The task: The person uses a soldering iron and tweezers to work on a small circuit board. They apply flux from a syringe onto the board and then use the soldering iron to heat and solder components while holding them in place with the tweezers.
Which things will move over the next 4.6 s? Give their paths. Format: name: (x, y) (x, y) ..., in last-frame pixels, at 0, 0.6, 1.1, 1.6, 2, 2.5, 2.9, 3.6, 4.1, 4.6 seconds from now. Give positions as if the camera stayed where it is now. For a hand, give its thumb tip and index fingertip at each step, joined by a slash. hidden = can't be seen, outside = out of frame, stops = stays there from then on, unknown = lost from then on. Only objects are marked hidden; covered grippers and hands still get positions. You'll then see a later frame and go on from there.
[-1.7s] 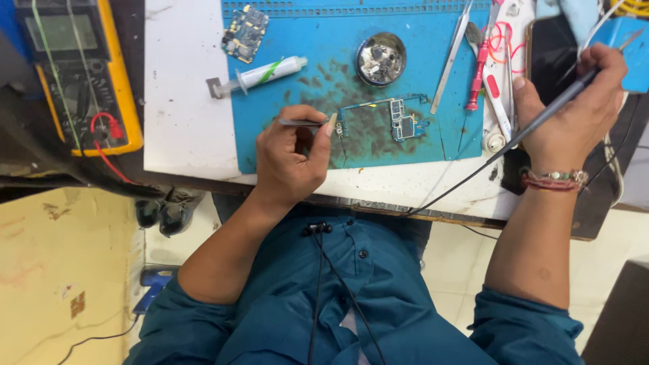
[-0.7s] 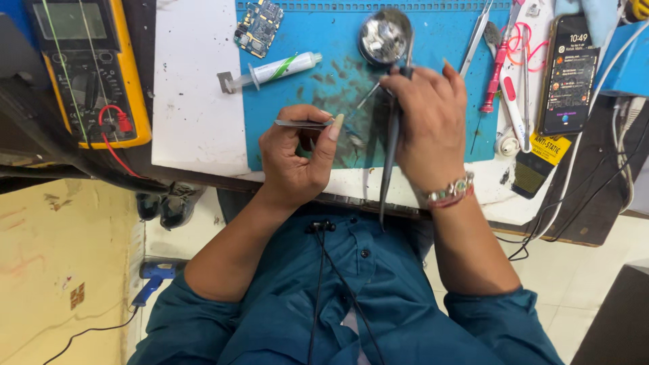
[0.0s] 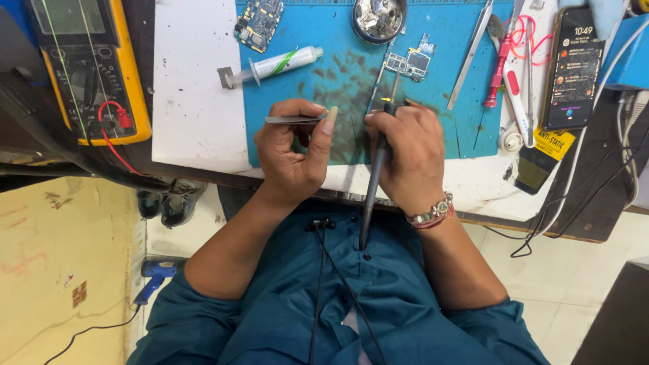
grey soldering iron: (379, 154) (452, 164) (423, 198) (420, 197) stops
metal tweezers: (294, 120) (308, 119) (348, 131) stops
left hand: (328, 119)/(316, 109) (341, 123)/(331, 114) (370, 137)/(360, 123) (373, 134)/(363, 125) stops
right hand: (371, 133)/(371, 118) (447, 145)/(445, 111) (404, 167)/(414, 166) (398, 165)/(409, 164) stops

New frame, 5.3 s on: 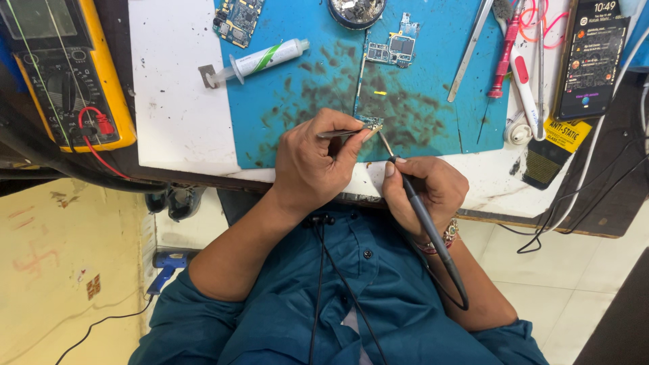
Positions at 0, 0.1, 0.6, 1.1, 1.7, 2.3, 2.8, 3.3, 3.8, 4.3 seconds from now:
grey soldering iron: (415, 200) (415, 200) (415, 200) (416, 200) (415, 198) (415, 197) (414, 197) (414, 200) (413, 200) (435, 182)
right hand: (391, 165)/(400, 163) (391, 164)/(401, 164) (392, 164)/(402, 164) (393, 163)/(404, 163) (391, 162)/(404, 161) (393, 161)/(403, 160) (392, 161)/(403, 159) (391, 164)/(403, 164) (390, 165)/(402, 164) (412, 152)/(421, 136)

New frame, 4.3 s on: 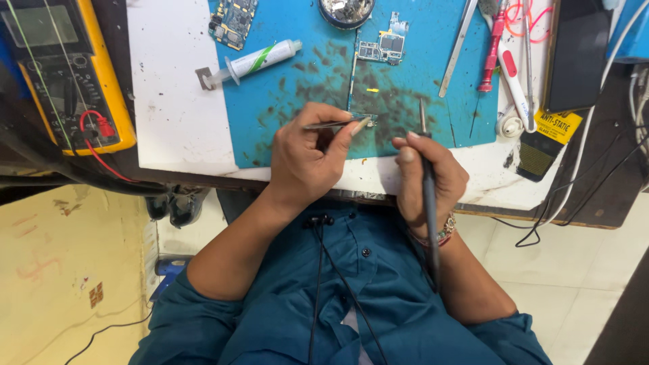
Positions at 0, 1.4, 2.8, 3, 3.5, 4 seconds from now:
grey soldering iron: (429, 177) (412, 168) (405, 155) (437, 135) (401, 151) (398, 151)
metal tweezers: (329, 125) (283, 117) (282, 103) (284, 101) (294, 102) (296, 102)
C-shaped blue circuit board: (370, 53) (370, 53) (370, 53) (352, 153) (346, 154) (346, 154)
left hand: (354, 125)/(341, 119) (319, 108)/(306, 100) (310, 94)/(306, 86) (315, 94)/(306, 89) (322, 93)/(314, 87) (323, 94)/(315, 85)
right hand: (406, 148)/(414, 132) (402, 127)/(410, 119) (384, 123)/(399, 113) (431, 107)/(418, 82) (372, 126)/(383, 122) (369, 125)/(378, 122)

